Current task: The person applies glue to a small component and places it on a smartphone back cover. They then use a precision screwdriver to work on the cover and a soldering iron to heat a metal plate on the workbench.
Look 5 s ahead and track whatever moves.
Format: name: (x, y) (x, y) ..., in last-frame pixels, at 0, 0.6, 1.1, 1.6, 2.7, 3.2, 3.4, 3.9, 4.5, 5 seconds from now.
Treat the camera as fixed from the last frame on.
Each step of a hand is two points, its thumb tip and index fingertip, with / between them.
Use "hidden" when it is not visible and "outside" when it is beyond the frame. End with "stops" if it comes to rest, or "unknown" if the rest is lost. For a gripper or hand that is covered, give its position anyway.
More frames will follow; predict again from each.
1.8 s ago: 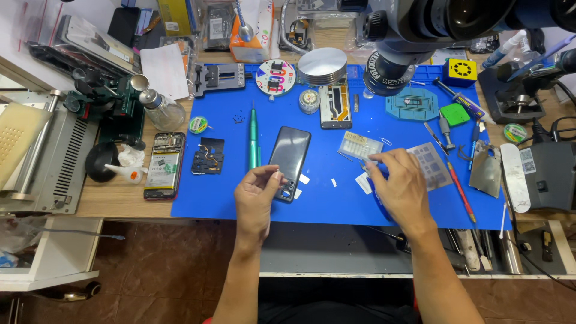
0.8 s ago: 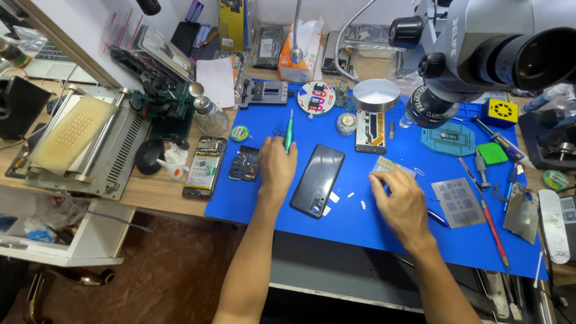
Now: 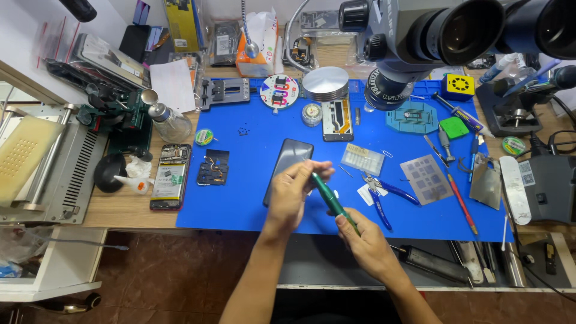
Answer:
green rotary pen tool: (334, 202) (382, 186) (393, 190) (386, 191) (370, 206) (359, 201) (354, 206) (326, 182) (244, 162) (245, 162)
thin metal tool bit: (276, 151) (266, 153) (259, 155) stops
thin metal tool bit: (346, 170) (346, 170) hidden hidden (339, 178) (337, 169) (331, 159) (303, 144) (246, 134) (248, 134)
left hand: (308, 161)/(322, 159) (295, 150)/(296, 152) (347, 161)/(344, 158) (337, 168)/(336, 168) (328, 173)/(340, 176) (332, 176)/(337, 151) (343, 182)/(359, 179) (322, 180)/(323, 176) (248, 167)/(239, 166) (251, 167)/(239, 162)
right hand: (338, 219)/(330, 221) (386, 202)/(371, 197) (398, 208)/(384, 201) (392, 208)/(384, 198) (376, 220)/(371, 211) (370, 214)/(353, 214) (365, 208)/(342, 215) (330, 198)/(323, 194) (333, 187)/(332, 184) (324, 185)/(332, 182)

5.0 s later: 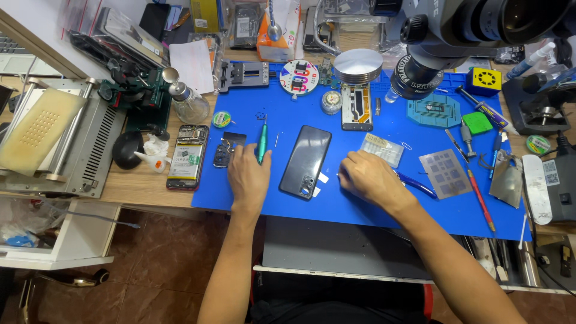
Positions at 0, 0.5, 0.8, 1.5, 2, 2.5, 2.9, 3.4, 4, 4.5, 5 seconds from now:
green rotary pen tool: (262, 148) (268, 159) stops
silver metal plate: (506, 179) (506, 179) (506, 179) (515, 173) (350, 183) (339, 189) (339, 189) (337, 190) (345, 180) stops
tiny white strip component: (339, 175) (339, 169) (352, 177) (337, 174) (325, 175) (318, 172) (320, 174) hidden hidden hidden hidden
left hand: (269, 153)/(256, 147) (290, 156)/(290, 146) (352, 180)/(355, 174) (333, 171)/(337, 168) (321, 175)/(321, 166) (318, 179)/(316, 166) (322, 183)/(320, 169) (330, 185)/(331, 175) (341, 174)/(342, 169) (342, 175)/(344, 168) (351, 175)/(353, 169)
right hand: (341, 174)/(349, 172) (340, 173)/(345, 171) (352, 180)/(360, 172) (502, 188)/(509, 189) (371, 192)/(369, 189) (356, 188)/(355, 182) (375, 163)/(377, 162) (343, 186)/(354, 167) (393, 223)/(393, 217) (515, 267)/(505, 265) (508, 254)/(512, 260)

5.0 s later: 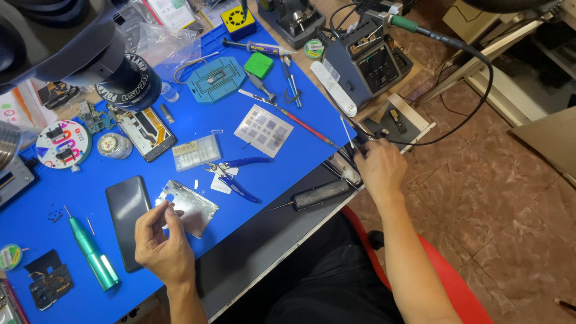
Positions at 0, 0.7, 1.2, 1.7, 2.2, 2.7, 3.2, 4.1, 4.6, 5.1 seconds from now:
silver precision knife: hidden (394, 183) (192, 231) (190, 230) (244, 180) (381, 175) hidden hidden hidden hidden
tiny white strip component: hidden hidden (161, 218) (158, 218) (164, 217) (171, 217) (176, 216) hidden hidden hidden
left hand: (168, 209)/(164, 203) (168, 216)/(169, 212) (160, 218)/(164, 214) (162, 218)/(161, 215) (167, 216)/(167, 216) (168, 216)/(171, 220) (173, 219)/(173, 220) (174, 221)/(175, 224) stops
right hand: (358, 151)/(365, 152) (375, 195)/(377, 190) (164, 224)/(166, 223) (159, 224)/(162, 226) (220, 178)/(217, 178) (391, 187)/(392, 178) (366, 164)/(366, 165) (362, 151)/(365, 153) (355, 163)/(360, 166) (356, 158)/(357, 157)

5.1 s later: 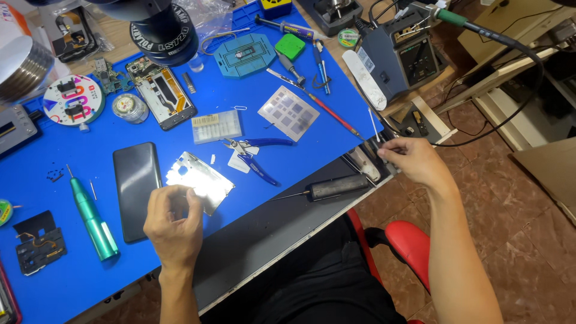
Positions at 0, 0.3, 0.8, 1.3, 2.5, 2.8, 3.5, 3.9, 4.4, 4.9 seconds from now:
black and gold precision knife: hidden hidden (393, 168) (346, 204) (234, 230) (236, 228) (236, 232) stops
left hand: (189, 190)/(191, 196) (188, 191)/(190, 195) (185, 192)/(188, 194) (184, 196)/(182, 192) (179, 197)/(179, 200) (187, 194)/(187, 196) stops
right hand: (379, 151)/(378, 151) (382, 150)/(383, 153) (407, 179)/(407, 183) (358, 237)/(349, 211) (208, 217)/(201, 201) (205, 212)/(199, 206) (203, 214)/(201, 210) stops

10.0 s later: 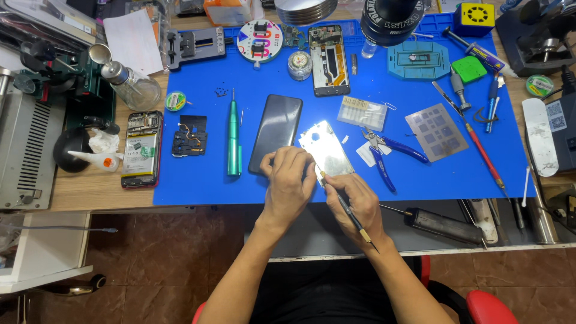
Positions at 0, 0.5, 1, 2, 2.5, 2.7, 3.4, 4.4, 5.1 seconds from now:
black smartphone back cover: (276, 133) (276, 133) (276, 133) (276, 133) (277, 130) (277, 130) (297, 115) (293, 114) (291, 115)
black and gold precision knife: (351, 214) (350, 213) (355, 217) (432, 121) stops
tiny white strip component: hidden hidden hidden hidden (328, 149) (326, 149) (309, 129) (302, 130) (300, 131)
left hand: (312, 164)/(313, 164) (313, 163)/(314, 164) (313, 164)/(314, 166) (314, 153)/(316, 152) (295, 154)/(265, 125) (289, 149)/(260, 122) (303, 145)/(281, 113) stops
right hand: (324, 187)/(325, 186) (323, 185)/(324, 187) (328, 187)/(327, 185) (335, 155)/(334, 147) (329, 154)/(327, 150) (330, 156)/(325, 149) (312, 135)/(315, 119) (302, 136)/(307, 118) (301, 136)/(306, 116)

